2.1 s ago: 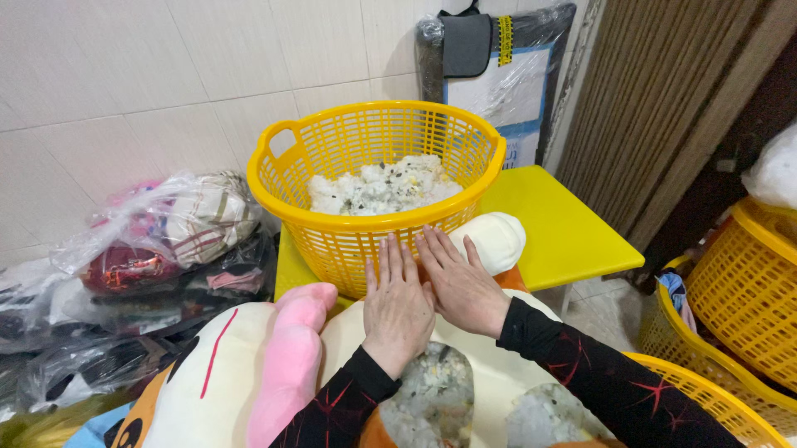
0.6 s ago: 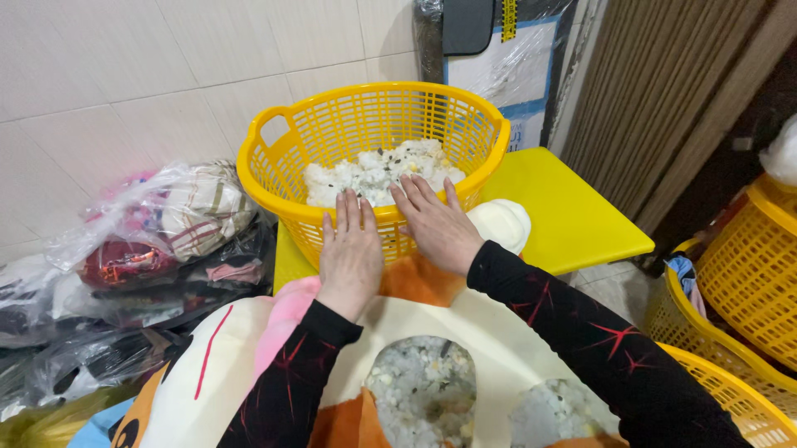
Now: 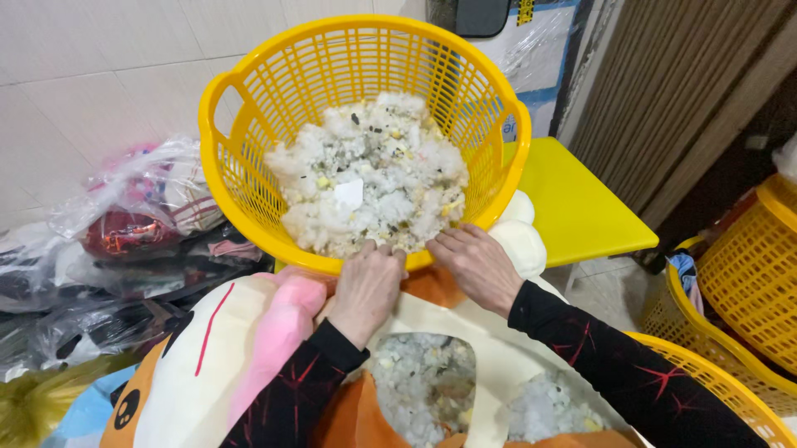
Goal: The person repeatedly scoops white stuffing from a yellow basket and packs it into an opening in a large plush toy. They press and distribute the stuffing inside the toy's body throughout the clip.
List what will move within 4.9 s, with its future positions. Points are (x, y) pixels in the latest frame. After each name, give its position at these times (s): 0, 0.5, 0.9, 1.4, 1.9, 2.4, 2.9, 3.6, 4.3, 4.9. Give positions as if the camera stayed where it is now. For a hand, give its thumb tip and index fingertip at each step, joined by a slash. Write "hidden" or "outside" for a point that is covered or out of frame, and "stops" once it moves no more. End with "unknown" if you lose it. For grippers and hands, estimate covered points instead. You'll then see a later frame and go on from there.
yellow plastic basket: (365, 149) (354, 105) (367, 112) (379, 111) stops
large orange and cream plush toy: (371, 355) (371, 355) (371, 355) (371, 355) (371, 355) (371, 355) (371, 355) (369, 348) (365, 345) (357, 337)
handful of white stuffing: hidden hidden hidden hidden hidden (412, 180) (426, 280) (408, 344) hidden hidden
left hand: (402, 273)/(395, 268) (388, 230)/(386, 235) (407, 257)/(407, 257) (401, 256)/(401, 260) (379, 247)/(373, 252) (405, 212)/(388, 163) (421, 297)/(426, 272) (401, 378)/(397, 381) (398, 388)/(387, 392) (349, 245)/(350, 250)
right hand: (447, 263)/(434, 242) (430, 234)/(417, 214) (406, 237)/(430, 239) (409, 222)/(423, 216) (402, 226)/(401, 178) (427, 175)/(424, 161) (436, 276)/(423, 268) (426, 356)/(420, 344) (441, 390)/(468, 377) (393, 232)/(397, 216)

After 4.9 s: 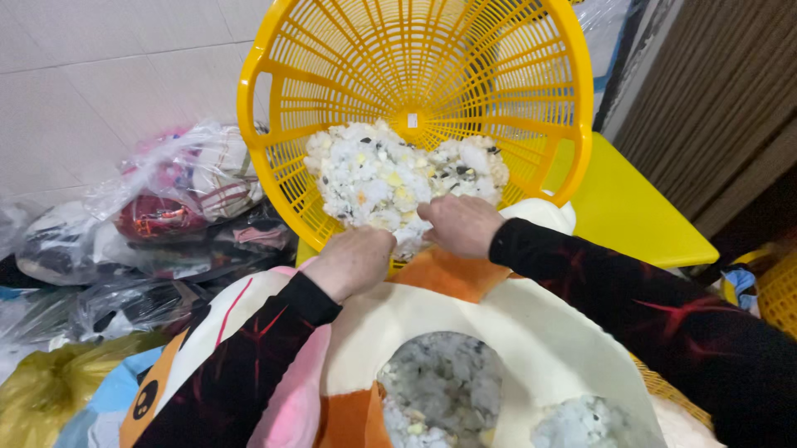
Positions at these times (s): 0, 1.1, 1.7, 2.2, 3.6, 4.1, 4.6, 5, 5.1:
large orange and cream plush toy: (384, 358) (384, 358) (393, 357) (395, 358) (395, 345) (395, 345) (395, 345) (395, 345) (397, 360)
handful of white stuffing: hidden (454, 274) (445, 361) hidden hidden hidden hidden hidden hidden
handful of white stuffing: hidden hidden hidden hidden hidden hidden (453, 171) (460, 327) (454, 350)
left hand: (380, 251)/(381, 256) (447, 282)/(448, 228) (425, 398)/(426, 387) (409, 386)/(420, 389) (409, 276)/(410, 274) (393, 222)/(398, 209) (446, 200)/(423, 152) (440, 335)/(439, 320) (423, 376)/(433, 356)
right hand: (428, 238)/(433, 220) (469, 303)/(449, 280) (476, 402)/(473, 387) (471, 399)/(467, 376) (467, 219)/(464, 213) (450, 228)/(446, 214) (460, 184)/(463, 179) (475, 344)/(470, 308) (487, 375)/(476, 343)

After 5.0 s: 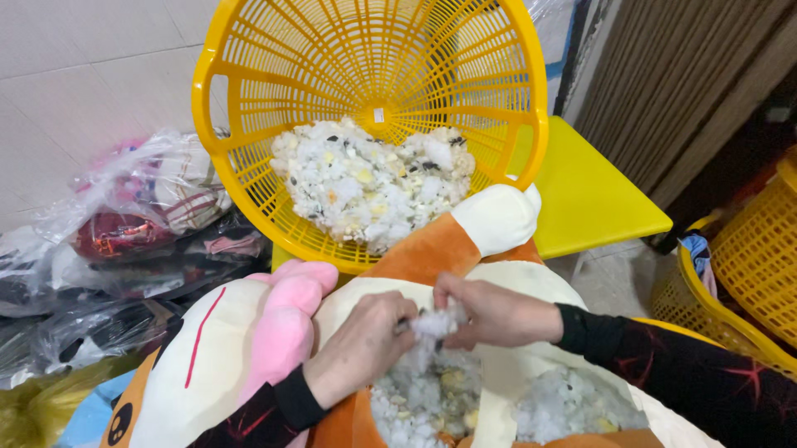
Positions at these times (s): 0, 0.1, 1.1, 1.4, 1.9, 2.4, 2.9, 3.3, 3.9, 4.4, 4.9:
handful of white stuffing: (432, 326) (428, 350) hidden hidden hidden hidden hidden hidden hidden hidden hidden
handful of white stuffing: hidden hidden hidden hidden (378, 182) (469, 287) (427, 358) hidden hidden hidden hidden
left hand: (413, 336)/(412, 321) (398, 379)/(407, 358) (349, 201)/(348, 173) (354, 190)/(355, 188) (385, 189)/(365, 177) (392, 386)/(402, 371) (396, 395)/(413, 382) (403, 431)/(390, 435) (367, 237)/(370, 236) (349, 196)/(353, 183) (394, 215)/(402, 206)
right hand: (448, 342)/(441, 306) (462, 372)/(449, 340) (409, 215)/(413, 211) (408, 238)/(409, 228) (377, 209)/(389, 157) (453, 305)/(452, 298) (453, 369)/(436, 344) (480, 403)/(495, 393) (430, 238)/(432, 237) (420, 206)/(416, 195) (405, 210)/(398, 168)

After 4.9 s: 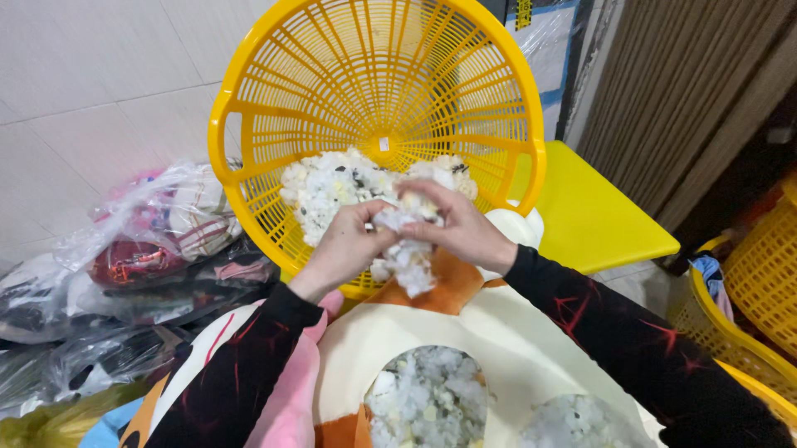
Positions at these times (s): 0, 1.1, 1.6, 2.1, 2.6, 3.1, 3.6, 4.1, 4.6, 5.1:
handful of white stuffing: (406, 236) (426, 378) hidden hidden hidden hidden hidden hidden hidden hidden
handful of white stuffing: hidden hidden hidden hidden (358, 213) (430, 354) (419, 394) hidden hidden hidden
handful of white stuffing: hidden hidden hidden hidden hidden hidden hidden hidden (320, 220) (403, 315)
left hand: (395, 235)/(402, 226) (423, 423)/(410, 403) (357, 254)/(352, 233) (315, 204)/(312, 202) (352, 211)/(348, 207) (410, 386)/(408, 362) (405, 437)/(405, 401) (329, 246)/(333, 228) (311, 228)/(308, 217) (405, 331)/(395, 308)
right hand: (405, 231)/(397, 190) (442, 420)/(453, 366) (434, 338)/(448, 325) (419, 314)/(427, 305) (401, 273)/(412, 199) (437, 377)/(412, 328) (449, 437)/(446, 389) (447, 336)/(426, 328) (427, 299)/(419, 289) (416, 332)/(410, 315)

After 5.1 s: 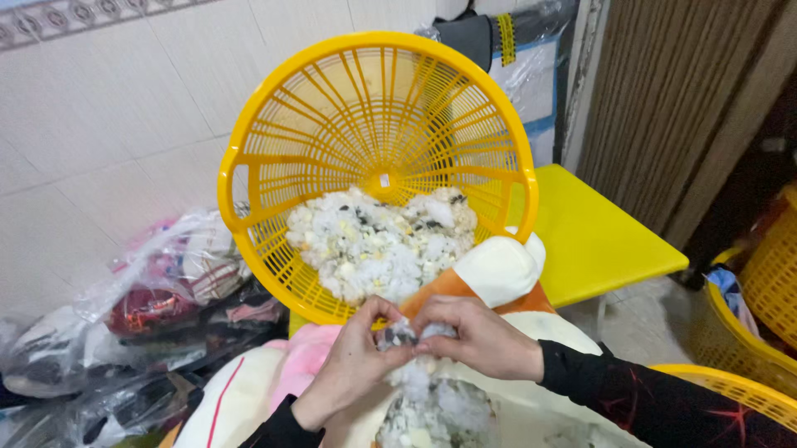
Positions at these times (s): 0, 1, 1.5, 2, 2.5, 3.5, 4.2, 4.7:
large orange and cream plush toy: (379, 398) (387, 398) (389, 405) (376, 395) (376, 395) (376, 395) (386, 417) (383, 413)
handful of white stuffing: (411, 339) (436, 420) hidden hidden hidden hidden hidden hidden
handful of white stuffing: hidden hidden hidden hidden (343, 237) (450, 370) (445, 426) hidden
left hand: (414, 355)/(403, 333) outside/(429, 418) outside (362, 301)/(362, 269) (347, 246)/(349, 245) (428, 421)/(439, 371) outside/(405, 440) (382, 323)/(396, 314)
right hand: (424, 354)/(417, 338) outside/(450, 425) (480, 426)/(503, 417) (434, 355)/(443, 352) (411, 298)/(412, 293) (452, 389)/(433, 353) (481, 432)/(512, 428) (467, 398)/(446, 383)

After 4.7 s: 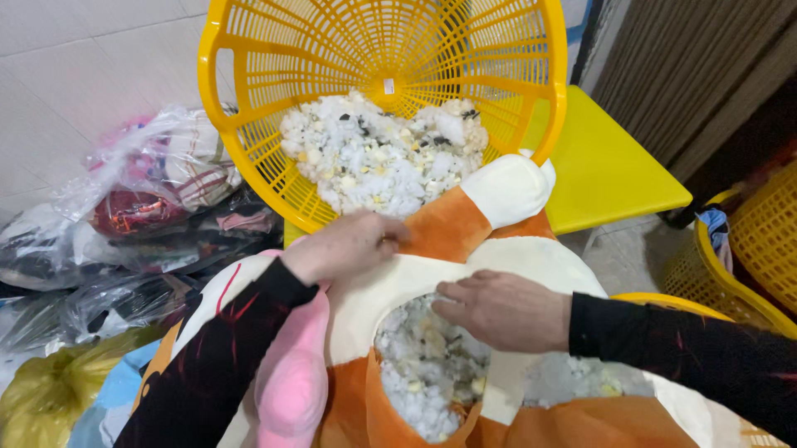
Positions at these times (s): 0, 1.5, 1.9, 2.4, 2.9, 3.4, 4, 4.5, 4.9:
handful of white stuffing: hidden (389, 193) (383, 162) (423, 176) (491, 270) (443, 350) hidden hidden hidden
left hand: (388, 248)/(403, 240) (370, 199)/(379, 187) (373, 176)/(384, 156) (417, 193)/(412, 160) (391, 362)/(432, 329) (446, 411)/(443, 350) (445, 387)/(428, 384) (447, 382)/(445, 353) (441, 378)/(432, 368)
right hand: (472, 327)/(451, 311) (460, 202)/(455, 186) (454, 201)/(448, 164) (455, 220)/(462, 145) (495, 250)/(480, 250) (469, 360)/(449, 345) (480, 362)/(473, 354) (481, 350)/(487, 333) (480, 340)/(477, 327)

